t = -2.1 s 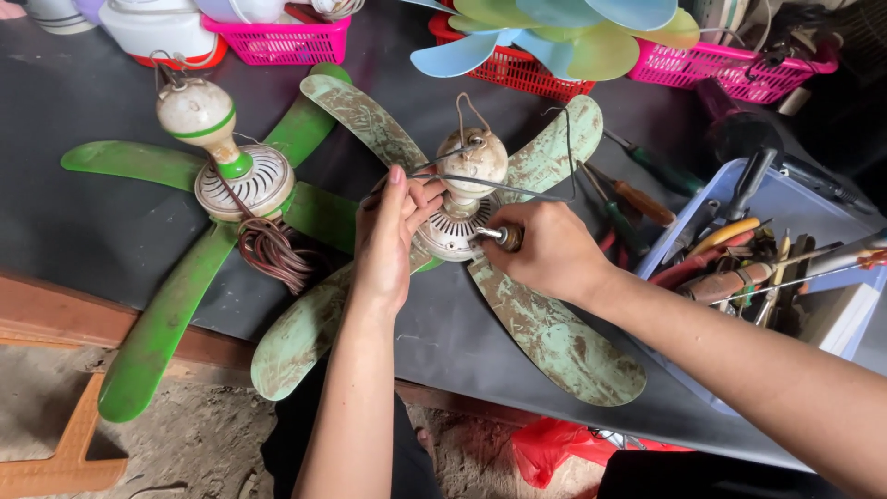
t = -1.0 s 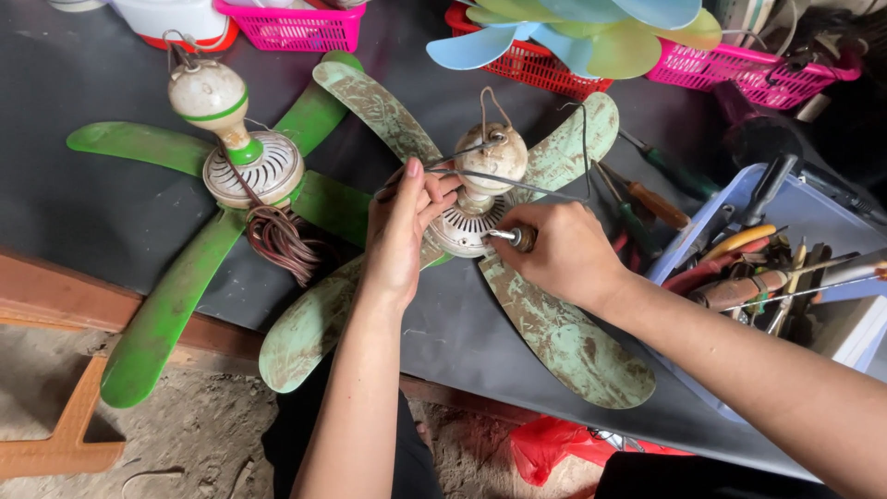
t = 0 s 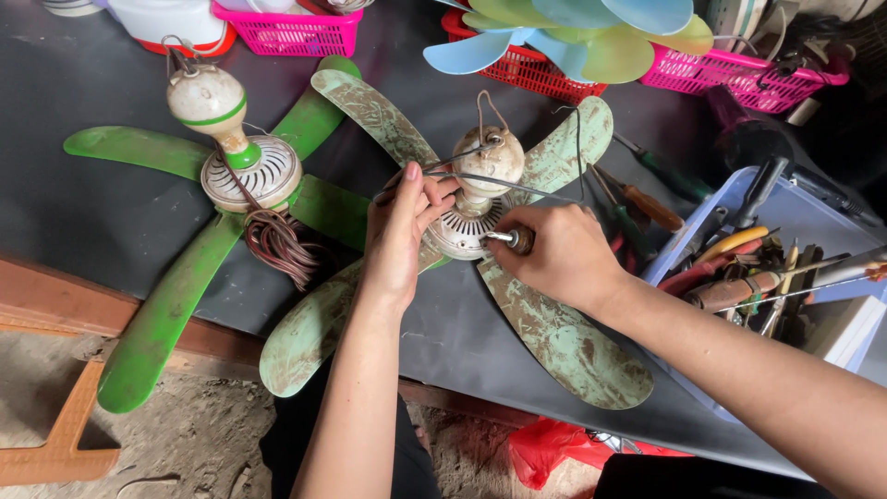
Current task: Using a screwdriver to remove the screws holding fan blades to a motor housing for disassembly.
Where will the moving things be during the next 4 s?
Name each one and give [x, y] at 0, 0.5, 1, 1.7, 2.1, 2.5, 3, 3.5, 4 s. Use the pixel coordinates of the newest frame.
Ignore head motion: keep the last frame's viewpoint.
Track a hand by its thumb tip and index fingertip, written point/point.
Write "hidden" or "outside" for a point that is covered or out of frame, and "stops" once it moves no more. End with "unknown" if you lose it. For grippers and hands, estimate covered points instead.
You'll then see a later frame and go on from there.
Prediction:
worn mint-green ceiling fan: [466, 219] [467, 219] [467, 220] [468, 219] [466, 216] [466, 212] [473, 212] [471, 212] [483, 204]
stubby black and orange screwdriver: [516, 238] [516, 241] [514, 244] [513, 242] [513, 245] [507, 251] [518, 231] [521, 226] [603, 219]
left hand: [411, 166]/[436, 208] [410, 165]/[435, 208] [410, 167]/[433, 210] [412, 162]/[436, 207] [391, 165]/[407, 201] [412, 168]/[427, 170] [443, 173]/[447, 220] [447, 175]/[455, 224] [505, 212]/[458, 170]
right hand: [498, 245]/[500, 235] [501, 245]/[499, 234] [503, 249]/[500, 237] [506, 248]/[501, 237] [504, 248]/[498, 238] [500, 236]/[502, 237] [507, 238]/[503, 225] [506, 236]/[500, 218] [561, 237]/[554, 237]

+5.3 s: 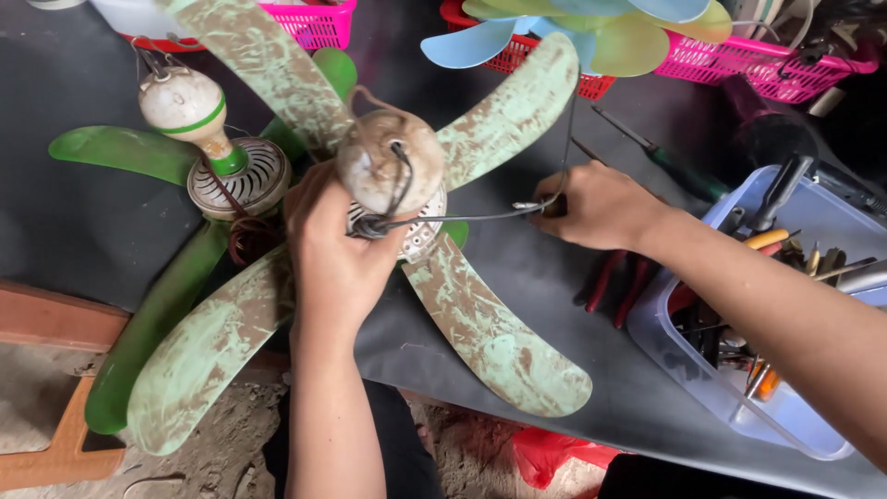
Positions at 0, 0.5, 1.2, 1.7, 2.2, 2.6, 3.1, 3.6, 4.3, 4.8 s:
worn mint-green ceiling fan: [395, 211] [383, 205] [418, 195] [459, 103] [482, 59] [554, 62] [519, 184] [498, 197] [549, 229] [497, 221]
stubby black and orange screwdriver: [547, 207] [585, 182] [639, 227] [675, 69] [567, 222] [523, 224] [565, 229] [725, 204] [757, 227] [729, 305]
left hand: [416, 196]/[378, 181] [408, 189]/[365, 171] [412, 189]/[377, 161] [466, 106]/[428, 57] [488, 32]/outside [566, 27]/outside [537, 141]/[472, 137] [511, 193]/[424, 147] [548, 240]/[528, 180] [447, 227]/[456, 191]
right hand: [537, 217]/[535, 213] [570, 195]/[580, 194] [615, 278]/[620, 275] [657, 84]/[684, 86] [572, 230]/[562, 225] [520, 227]/[520, 221] [558, 244]/[541, 224] [661, 199]/[655, 216] [710, 227]/[687, 229] [675, 343]/[679, 332]

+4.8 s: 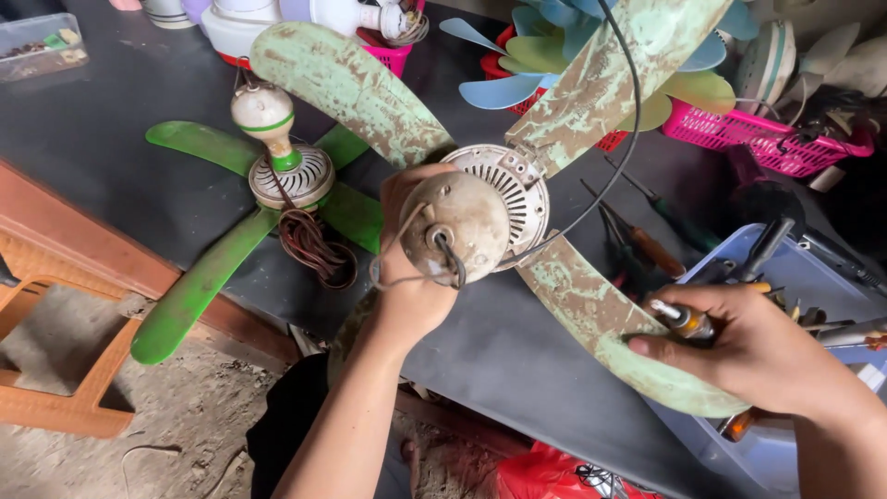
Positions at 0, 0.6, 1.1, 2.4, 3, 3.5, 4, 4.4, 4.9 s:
worn mint-green ceiling fan: [485, 211] [495, 241] [521, 261] [446, 220] [454, 215] [456, 211] [456, 212] stops
stubby black and orange screwdriver: [686, 322] [733, 283] [753, 281] [759, 217] [560, 211] [523, 193] [518, 199] [506, 205] [509, 212]
left hand: [444, 208]/[457, 185] [490, 285]/[478, 203] [544, 333]/[544, 320] [441, 218]/[425, 188] [464, 210]/[445, 184] [466, 206]/[448, 184] [467, 204]/[451, 190] stops
right hand: [635, 350]/[642, 343] [682, 323]/[670, 312] [702, 322]/[706, 314] [745, 235]/[782, 204] [555, 210]/[545, 203] [522, 184]/[523, 185] [503, 213]/[495, 191] [492, 208]/[502, 200] [516, 209]/[513, 205]

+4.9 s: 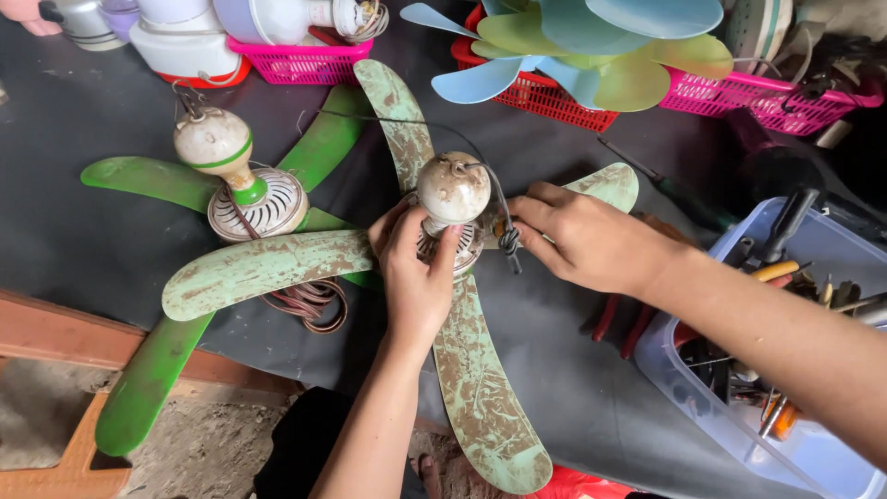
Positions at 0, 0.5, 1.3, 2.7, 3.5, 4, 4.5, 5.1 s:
stubby black and orange screwdriver: [507, 227] [500, 206] [492, 218] [492, 215] [499, 227] [497, 220] [495, 219] [491, 214]
right hand: [515, 225]/[510, 218] [498, 214]/[483, 181] [498, 213]/[486, 180] [500, 210]/[495, 195] [507, 216]/[503, 188] [498, 231]/[496, 197] [492, 219]/[494, 189] [482, 214]/[502, 202]

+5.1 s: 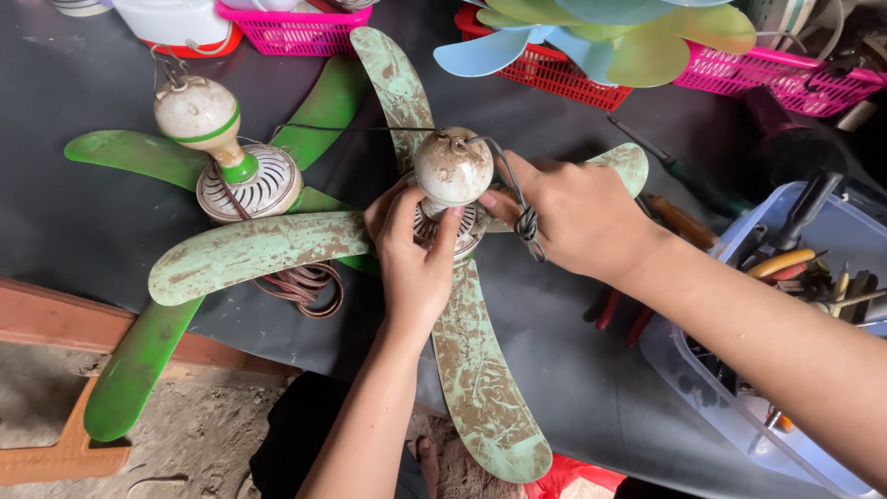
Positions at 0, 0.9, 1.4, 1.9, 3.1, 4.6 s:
stubby black and orange screwdriver: [496, 197] [500, 200] [501, 206] [498, 198] [497, 201] [521, 187]
right hand: [487, 197]/[507, 185] [497, 201]/[503, 154] [508, 223]/[486, 142] [493, 206]/[489, 147] [486, 203]/[503, 177] [513, 206]/[502, 193]

